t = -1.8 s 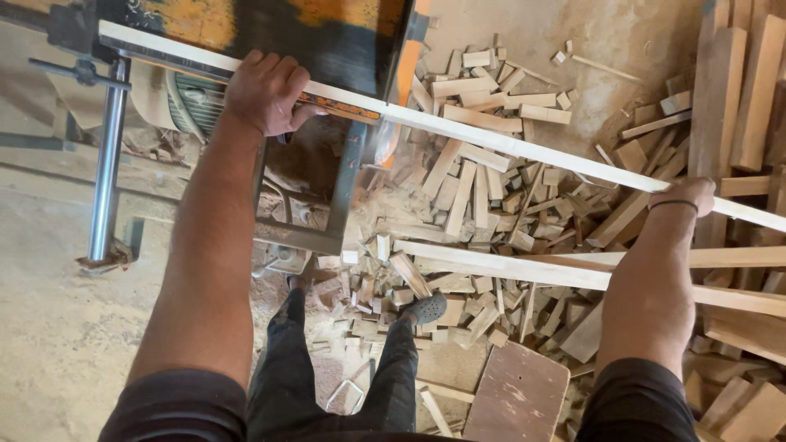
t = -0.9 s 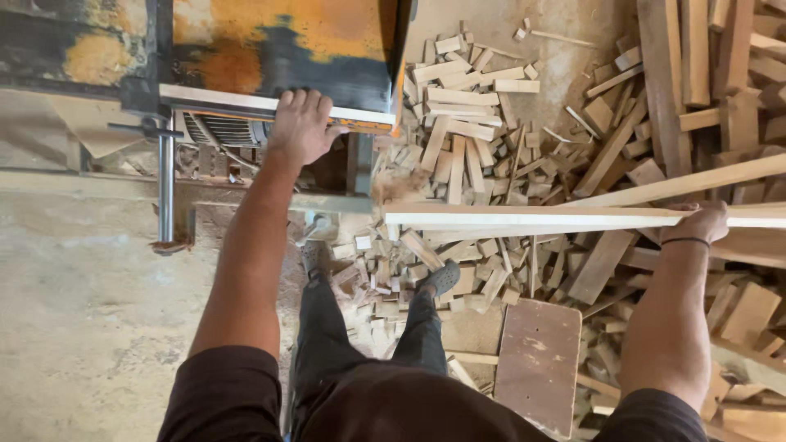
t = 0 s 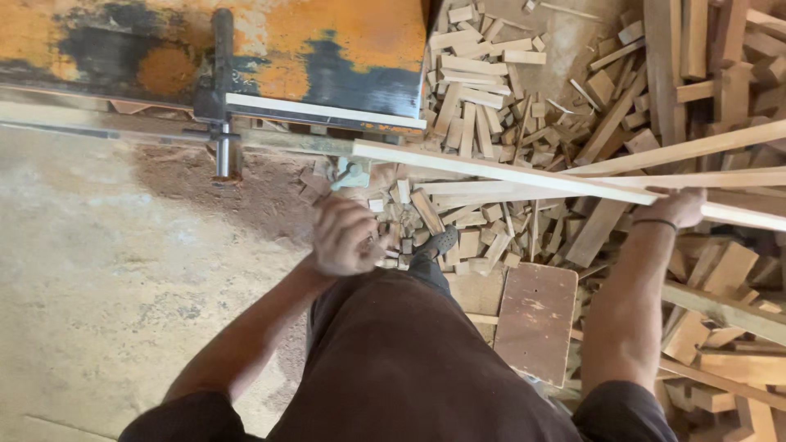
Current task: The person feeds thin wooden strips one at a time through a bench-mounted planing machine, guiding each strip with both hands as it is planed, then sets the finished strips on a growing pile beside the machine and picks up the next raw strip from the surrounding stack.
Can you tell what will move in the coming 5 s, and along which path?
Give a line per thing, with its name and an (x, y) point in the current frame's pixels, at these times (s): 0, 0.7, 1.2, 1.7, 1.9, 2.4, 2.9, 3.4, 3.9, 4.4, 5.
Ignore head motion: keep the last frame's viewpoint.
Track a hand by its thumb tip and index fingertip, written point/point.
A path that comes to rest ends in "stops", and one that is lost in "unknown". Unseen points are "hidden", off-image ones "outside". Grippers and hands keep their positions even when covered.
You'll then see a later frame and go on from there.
long pale wooden strip: (577, 185) (519, 133) (488, 129) (479, 133) (482, 141) (477, 145) (493, 137) (536, 63) (594, 111) (574, 210) (581, 270)
short pale wooden strips: (325, 112) (325, 112) (325, 114) (326, 119) (321, 131) (314, 134) (315, 121) (315, 30) (319, 13) (329, 81) (333, 85)
orange sliding saw table: (209, 52) (209, 52) (209, 52) (209, 52) (209, 52) (276, 62) (266, 33) outside outside (216, 7) (133, 23)
left hand: (385, 218)/(373, 200) (395, 105)/(381, 94) (367, 117)/(343, 101) (350, 121)/(321, 104) (340, 150)/(309, 110) (338, 155)/(302, 122) (341, 140)/(306, 112) (343, 58)/(302, 21) (346, 45)/outside (345, 97)/(315, 72) (327, 91)/(307, 67)
right hand: (704, 181)/(684, 181) (706, 152)/(679, 147) (605, 119)/(592, 117) (584, 131)/(568, 126) (584, 133)/(569, 139) (603, 142)/(586, 145) (613, 136)/(592, 140) (623, 63)/(612, 68) (622, 91)/(615, 89) (617, 186)/(606, 193) (638, 255)/(625, 264)

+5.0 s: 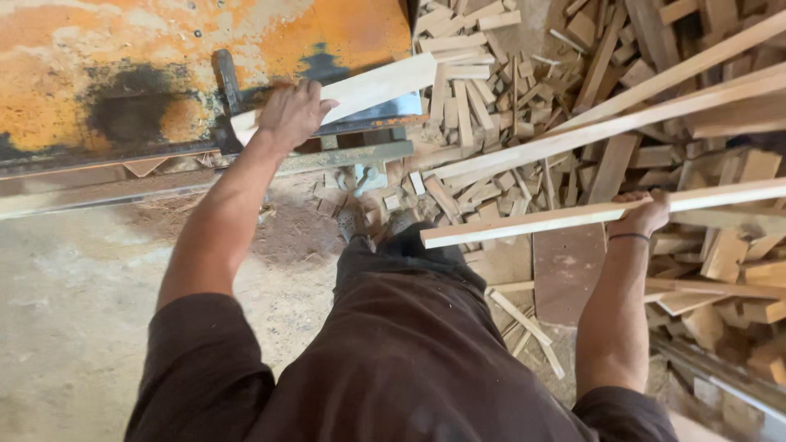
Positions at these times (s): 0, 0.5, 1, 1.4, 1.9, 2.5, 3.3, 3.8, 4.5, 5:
long pale wooden strip: (608, 212) (628, 200) (556, 214) (538, 237) (524, 177) (492, 109) (498, 111) (487, 49) (600, 106) (596, 209)
short pale wooden strips: (336, 98) (179, 127) (103, 126) (124, 146) (131, 99) stops
short pale wooden strip: hidden hidden hidden hidden hidden hidden hidden hidden (318, 49) (342, 98)
orange sliding saw table: (190, 71) (190, 71) (190, 71) (190, 71) (190, 71) (190, 71) (215, 73) (233, 31) outside (186, 33)
left hand: (332, 105)/(308, 88) (185, 156)/(154, 155) (115, 141)/(92, 112) (135, 153)/(111, 131) (350, 185)/(357, 173) (349, 134)/(331, 120) (343, 145)/(327, 131) (334, 84)/(309, 65) (329, 58)/(303, 35) (340, 102)/(325, 90)
right hand: (661, 184)/(650, 196) (650, 180)/(631, 181) (605, 186)/(588, 190) (605, 211)/(589, 214) (601, 182)/(565, 173) (591, 85)/(576, 93) (565, 84)/(550, 95) (557, 24)/(551, 28) (588, 94)/(577, 99) (578, 197)/(568, 201)

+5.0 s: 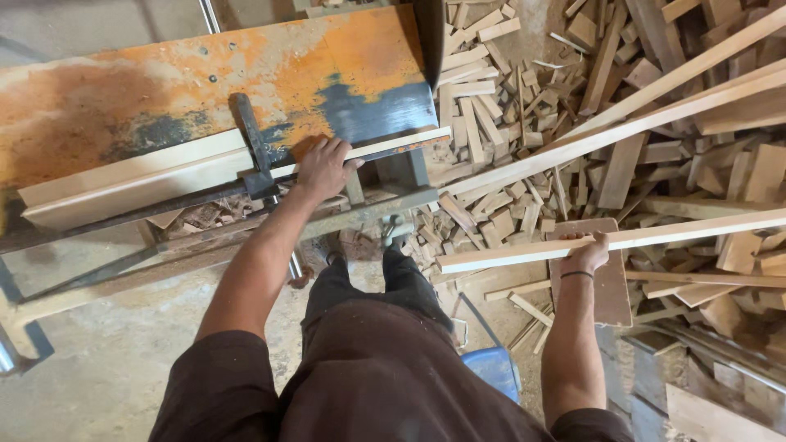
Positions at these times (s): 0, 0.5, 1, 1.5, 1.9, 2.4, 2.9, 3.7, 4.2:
long pale wooden strip: (620, 239) (606, 268) (606, 276) (592, 242) (532, 196) (504, 125) (512, 131) (575, 47) (616, 168)
short pale wooden strip: (361, 152) (358, 154) (119, 176) (146, 153) stops
short pale wooden strips: hidden hidden hidden hidden hidden hidden hidden (329, 83) (350, 138)
orange sliding saw table: (203, 104) (229, 122) (229, 122) (229, 122) (229, 122) (229, 122) (248, 115) (255, 58) (244, 72)
left hand: (363, 162)/(346, 149) (331, 163)/(323, 149) (111, 181)/(108, 174) (443, 240)/(442, 220) (372, 199)/(378, 188) (362, 174)/(338, 158) (354, 192)/(342, 171) (339, 98)/(317, 78) (352, 152)/(334, 133)
right hand: (601, 228)/(591, 232) (611, 251)/(591, 251) (597, 256)/(580, 254) (557, 225)/(546, 221) (634, 174)/(599, 180) (568, 88)/(549, 97) (564, 98)/(549, 104) (580, 25)/(563, 33) (620, 153)/(605, 158)

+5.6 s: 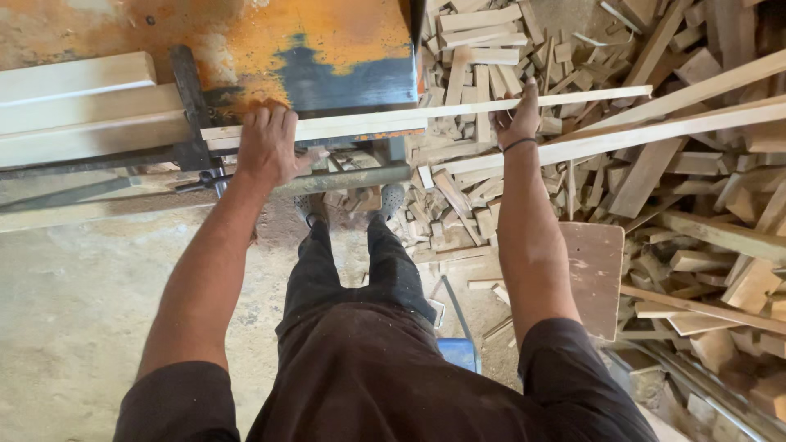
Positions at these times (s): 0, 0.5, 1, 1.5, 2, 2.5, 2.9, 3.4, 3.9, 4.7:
long pale wooden strip: (430, 113) (434, 119) (425, 95) (562, 22) (573, 178) (521, 140) (425, 141) (397, 144) (378, 146) (354, 154)
short pale wooden strips: (317, 135) (317, 144) (309, 116) (288, 24) (313, 92) (327, 157) (325, 167) (325, 169) (335, 165) (335, 169)
orange sliding saw table: (196, 55) (210, 47) (216, 18) outside outside (191, 69) (202, 76) (202, 76) (202, 76) (202, 89)
left hand: (322, 153)/(292, 118) (359, 154)/(335, 118) (355, 129)/(328, 93) (348, 48)/outside (358, 110)/(331, 73) (364, 175)/(345, 139) (362, 182)/(341, 135) (357, 183)/(338, 140) (361, 180)/(333, 137) (338, 192)/(315, 148)
right hand: (537, 69)/(519, 84) (565, 84)/(542, 93) (598, 52)/(567, 71) outside/(589, 2) (619, 169)/(639, 183) (578, 145)/(558, 147) (473, 121)/(472, 131) (487, 123)/(506, 133) (490, 118)/(492, 110) (480, 168)/(493, 166)

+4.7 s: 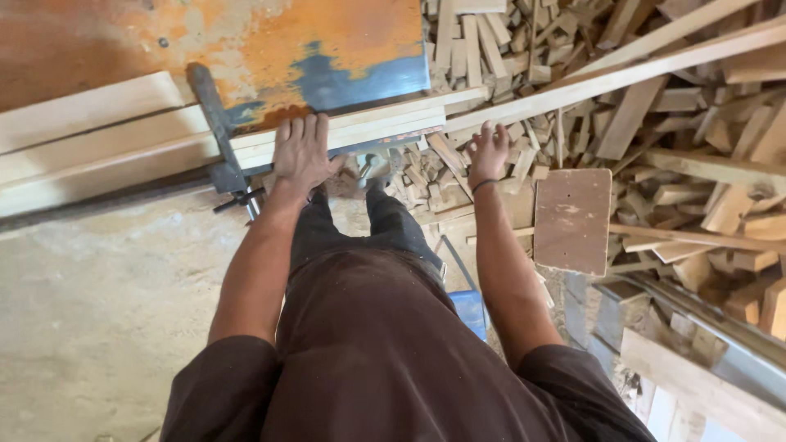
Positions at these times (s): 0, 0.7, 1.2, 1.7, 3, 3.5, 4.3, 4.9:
long pale wooden strip: (359, 118) (331, 13) outside (330, 61) (240, 186) (106, 117) (238, 157) (289, 190)
short pale wooden strips: (104, 160) (104, 160) (104, 160) (104, 160) (104, 160) (104, 160) (37, 129) (94, 133)
short pale wooden strip: (86, 112) (86, 112) (86, 112) (86, 112) (86, 112) (65, 63) (82, 103) (120, 109)
short pale wooden strips: (341, 135) (309, 34) outside (331, 78) (246, 199) (112, 137) (227, 166) (275, 195)
orange sliding saw table: (196, 61) outside outside (151, 7) (12, 63) stops
left hand: (346, 159)/(319, 115) (324, 61)/(280, 9) (314, 25)/outside (333, 108)/(304, 53) (246, 197)/(216, 152) (79, 87)/(18, 30) (93, 139)/(94, 106) (151, 151)/(117, 99)
right hand: (485, 120)/(496, 117) (473, 220)/(479, 217) (479, 264)/(486, 266) (456, 226)/(463, 221) (272, 209)/(250, 156) (132, 152)/(107, 103) (236, 218)/(266, 190) (260, 227)/(295, 211)

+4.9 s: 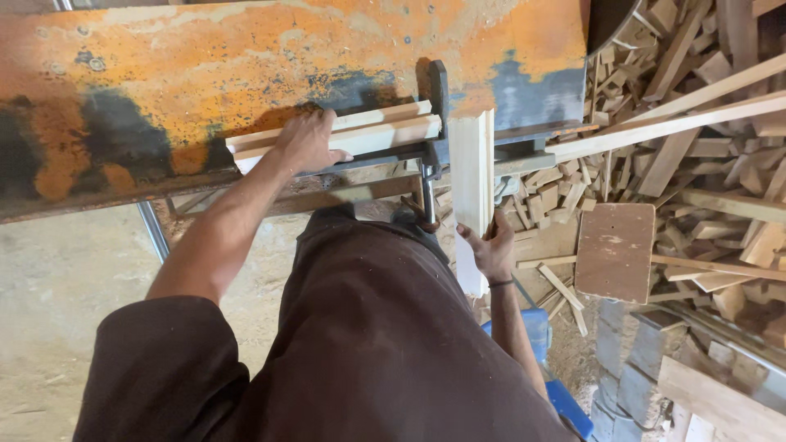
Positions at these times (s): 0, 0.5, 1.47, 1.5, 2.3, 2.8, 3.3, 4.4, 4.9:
long pale wooden strip: (481, 199) (381, 45) hidden hidden hidden hidden hidden hidden hidden
short pale wooden strips: (338, 142) (320, 37) hidden hidden hidden hidden hidden hidden hidden
short pale wooden strip: (332, 125) (300, 23) hidden hidden hidden hidden hidden hidden hidden
short pale wooden strips: (467, 203) (390, 42) hidden hidden hidden hidden hidden hidden hidden
bundle of long wooden strips: (669, 126) (669, 126) (669, 126) (669, 126) (669, 126) (669, 126) (669, 126) (613, 166) (630, 163)
left hand: (350, 161)/(328, 117) (324, 74)/(313, 56) (194, 287)/(166, 303) (206, 286)/(180, 301) (371, 250)/(364, 223) (435, 312)/(440, 289) (525, 296)/(524, 279) (560, 163)/(566, 135) (566, 165)/(568, 144)
right hand: (457, 228)/(475, 217) (389, 79)/(374, 72) outside outside (382, 245)/(388, 227) (452, 339)/(445, 343) (492, 335)/(484, 336) (527, 235)/(519, 233) (532, 233)/(523, 233)

